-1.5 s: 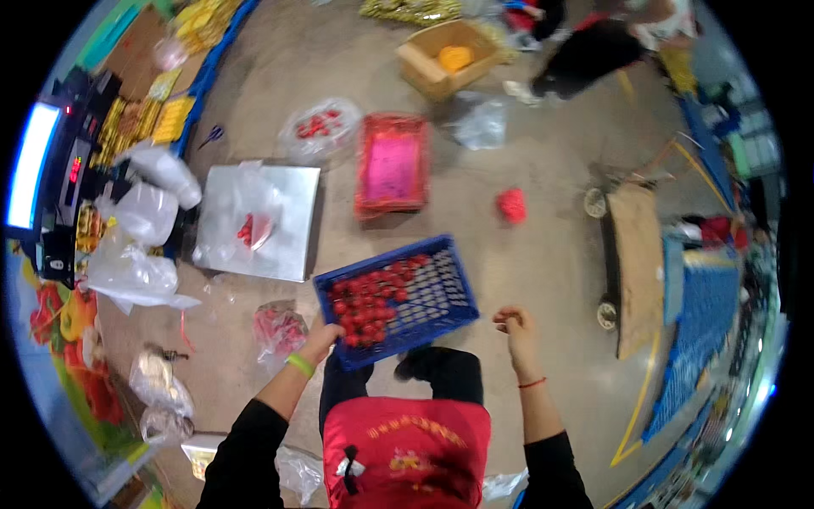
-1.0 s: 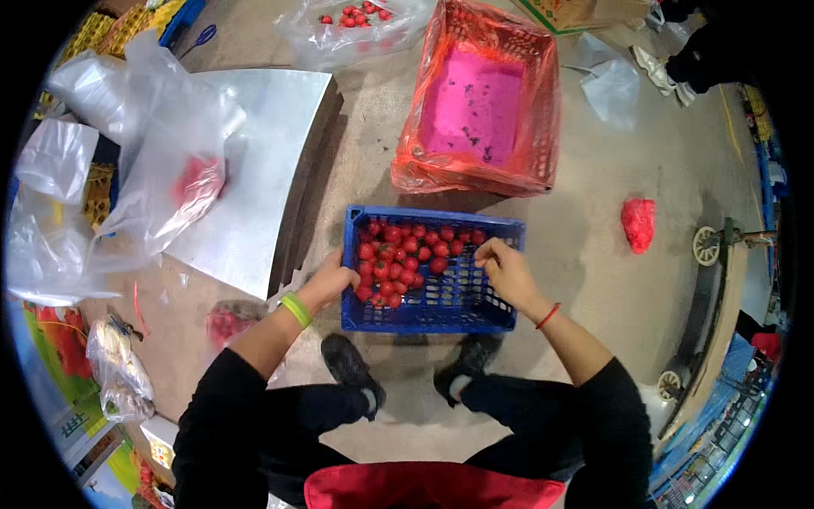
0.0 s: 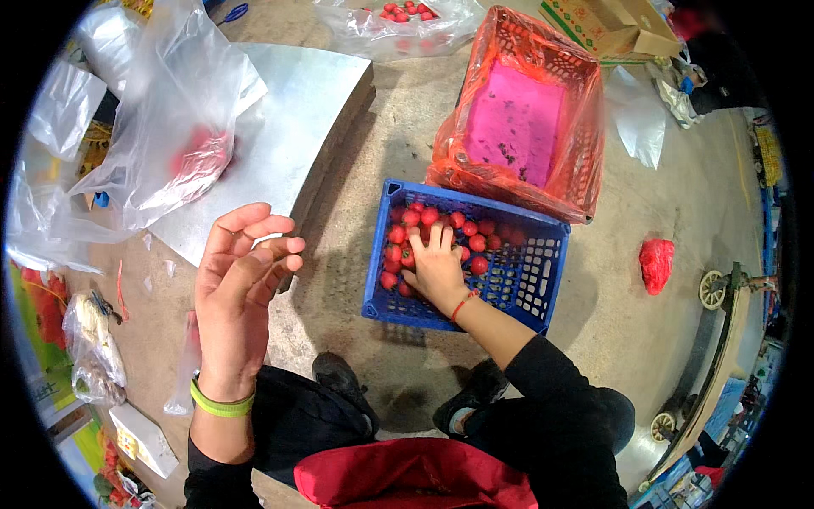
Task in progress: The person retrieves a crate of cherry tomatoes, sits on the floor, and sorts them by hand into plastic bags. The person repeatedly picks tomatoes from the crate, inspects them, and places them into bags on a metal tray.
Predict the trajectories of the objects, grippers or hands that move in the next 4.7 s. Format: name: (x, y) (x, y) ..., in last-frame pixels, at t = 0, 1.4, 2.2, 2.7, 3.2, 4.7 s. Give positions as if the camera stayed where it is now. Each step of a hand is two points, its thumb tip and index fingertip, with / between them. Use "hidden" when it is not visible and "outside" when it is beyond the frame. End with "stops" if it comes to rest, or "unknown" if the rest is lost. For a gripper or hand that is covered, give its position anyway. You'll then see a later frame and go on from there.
handful of cherry tomatoes: hidden hidden hidden (442, 252) (388, 303) (519, 254)
left hand: (261, 251)/(265, 208) (241, 357)/(241, 318) (250, 398)/(252, 363) (233, 285)/(239, 249) (372, 279)/(397, 149) (491, 315)/(437, 231)
right hand: (412, 274)/(415, 230) (418, 289)/(415, 249) (422, 267)/(414, 250) (430, 244)/(434, 228) (404, 250)/(377, 194) (642, 193)/(603, 138)

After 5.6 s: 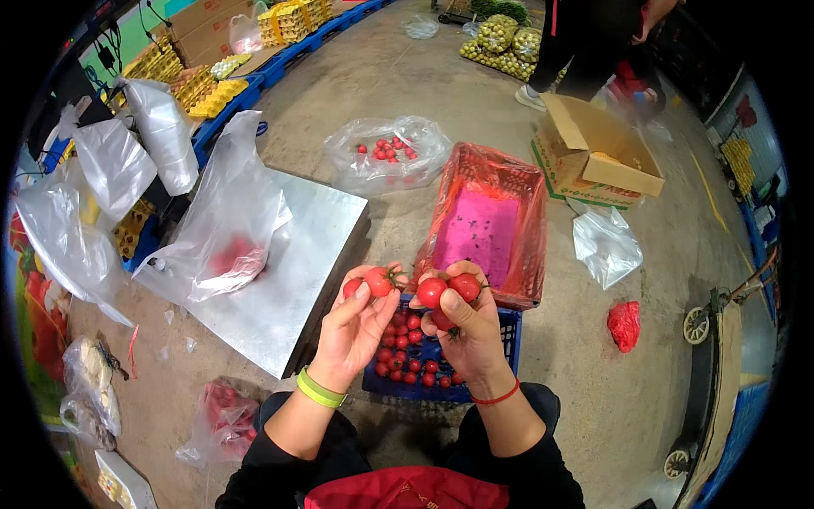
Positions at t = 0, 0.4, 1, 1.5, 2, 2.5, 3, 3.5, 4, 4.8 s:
handful of cherry tomatoes: (413, 289) (381, 287) (339, 272) (338, 299) (357, 302) (353, 294) (315, 309) (282, 300) (272, 306) (281, 303)
left hand: (365, 284)/(373, 266) (329, 286)/(340, 279) (301, 281)/(308, 268) (306, 282)/(318, 265) (317, 285)/(329, 267) (313, 283)/(328, 269) (300, 282)/(322, 275) (255, 283)/(281, 266) (234, 286)/(266, 270) (281, 325)/(277, 267)
right hand: (451, 291)/(453, 267) (420, 264)/(415, 268) (359, 243)/(351, 232) (327, 326)/(334, 285) (368, 329)/(372, 279) (398, 300)/(389, 270) (320, 354)/(314, 302) (295, 347)/(287, 315) (293, 344)/(288, 314) (303, 340)/(304, 307)

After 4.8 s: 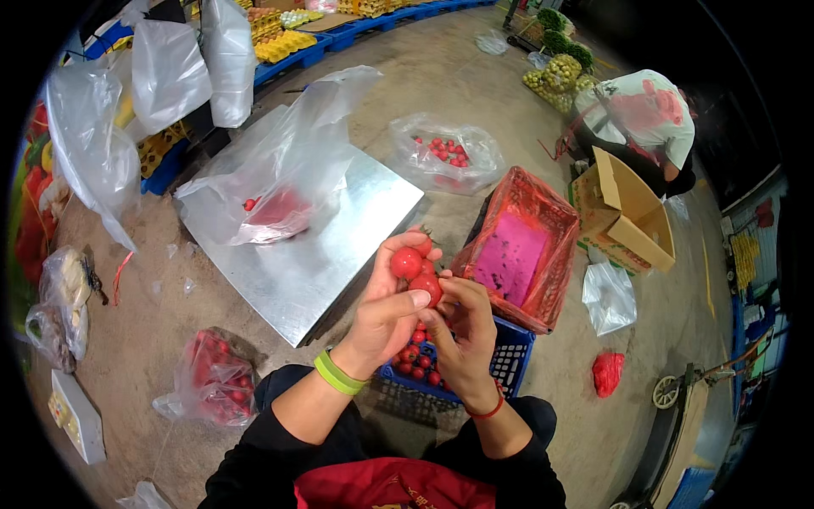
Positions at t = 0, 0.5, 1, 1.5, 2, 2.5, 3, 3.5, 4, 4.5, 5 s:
handful of cherry tomatoes: (417, 271) (416, 272) (415, 268) (413, 263) (412, 259) (414, 245) (369, 253) (361, 267) (215, 195) hidden hidden
left hand: (424, 294)/(419, 235) (427, 311)/(417, 233) (429, 301)/(416, 232) (420, 281)/(414, 228) (414, 285)/(413, 225) (412, 269)/(415, 214) (356, 234)/(371, 228) (368, 245)/(384, 241) (241, 190)/(245, 183) (281, 211)/(280, 193) (368, 312)/(369, 301)
right hand: (423, 313)/(443, 281) (425, 312)/(442, 280) (423, 308)/(441, 278) (419, 302)/(436, 272) (419, 296)/(435, 267) (421, 281)/(436, 254) (468, 168)/(463, 169) (477, 226)/(474, 224) (497, 293)/(494, 294) (432, 335)/(433, 309) (425, 334)/(429, 306)

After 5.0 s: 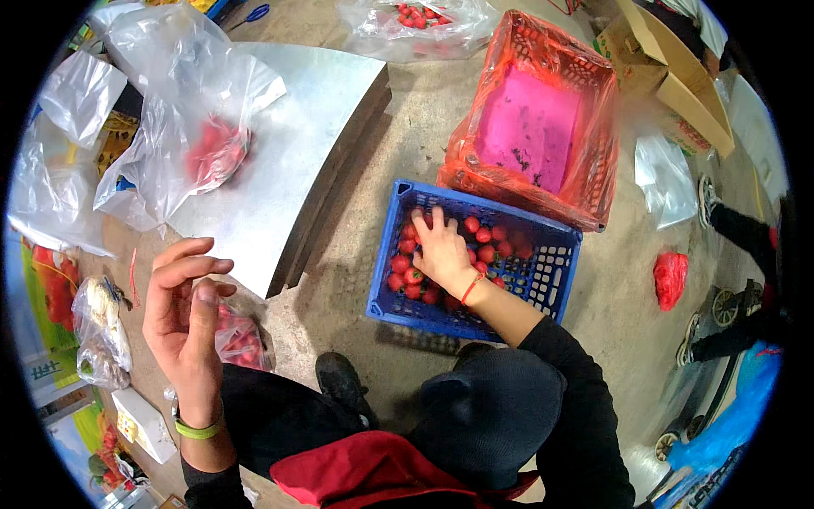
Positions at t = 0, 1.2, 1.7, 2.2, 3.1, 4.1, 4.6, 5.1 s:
handful of cherry tomatoes: hidden hidden hidden hidden (162, 274) (258, 211) (223, 253) (197, 207)
left hand: (202, 285)/(205, 263) (325, 264)/(334, 239) (316, 240)/(326, 219) (296, 253)/(306, 249) (100, 229)/(129, 123) (127, 172)/(162, 139) (230, 301)/(182, 168) (116, 205)/(148, 139)
right hand: (421, 256)/(419, 215) (439, 240)/(432, 204) (435, 240)/(426, 201) (433, 246)/(428, 207) (141, 294)/(201, 125) (388, 72)/(297, 141) (255, 182)/(262, 152) (272, 219)/(274, 78)

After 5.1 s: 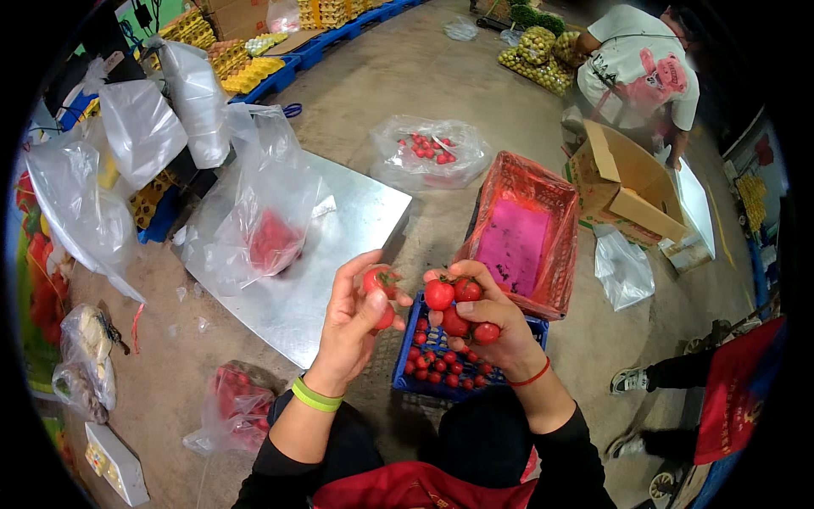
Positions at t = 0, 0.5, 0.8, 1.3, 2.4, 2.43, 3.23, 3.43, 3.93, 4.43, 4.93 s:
handful of cherry tomatoes: (435, 303) (433, 314) (420, 299) (415, 297) (390, 295) (390, 295) (392, 297) (390, 297) (371, 292) (362, 292) (360, 290)
left hand: (390, 296)/(387, 270) (377, 283)/(407, 285) (347, 266)/(392, 273) (346, 274)/(380, 268) (343, 269)/(368, 257) (344, 270)/(368, 258) (351, 272)/(383, 258) (351, 274)/(381, 259) (338, 272)/(371, 256) (328, 271)/(363, 254) (326, 268)/(361, 252)
right hand: (463, 308)/(454, 269) (460, 306)/(452, 261) (487, 274)/(457, 266) (476, 275)/(444, 274) (482, 262)/(446, 258) (483, 262)/(447, 258) (469, 267)/(440, 273) (459, 256)/(440, 287) (400, 257)/(438, 274) (406, 266)/(420, 279) (410, 282)/(407, 269)

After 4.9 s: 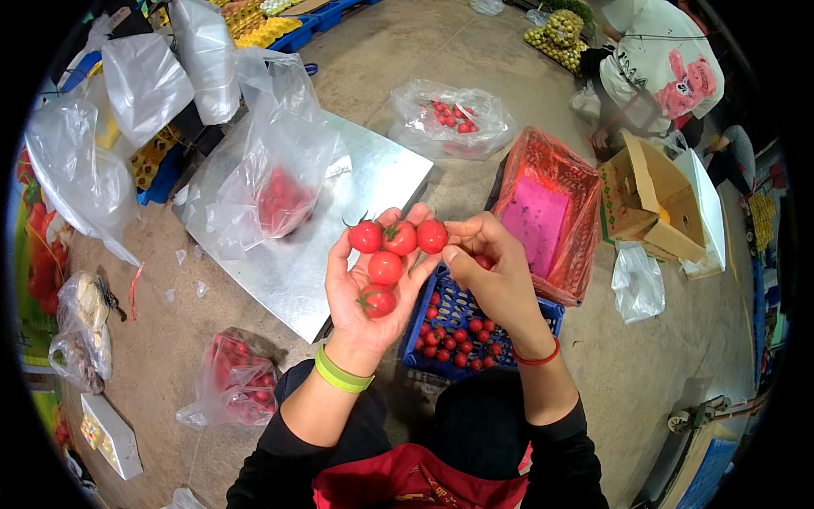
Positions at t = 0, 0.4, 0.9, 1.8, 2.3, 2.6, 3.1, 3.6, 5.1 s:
clear plastic bag with tomatoes: (271, 169) (271, 169) (271, 169) (271, 169) (271, 169) (271, 169) (271, 169) (272, 178) (369, 208)
handful of cherry tomatoes: (390, 257) (394, 258) (390, 254) (400, 253) (404, 255) (393, 260) (280, 280) (214, 212) hidden
left hand: (351, 228)/(395, 212) (353, 227)/(399, 212) (355, 227)/(391, 214) (361, 227)/(397, 215) (355, 229)/(393, 219) (348, 232)/(387, 219) (244, 257)/(268, 236) (189, 194)/(210, 176) (417, 330)/(421, 310)
right hand: (450, 251)/(447, 236) (453, 241)/(453, 237) (493, 235)/(477, 215) (519, 238)/(489, 212) (469, 256)/(457, 236) (423, 291)/(436, 242) (301, 157)/(295, 129) (276, 160)/(282, 157) (472, 320)/(477, 292)

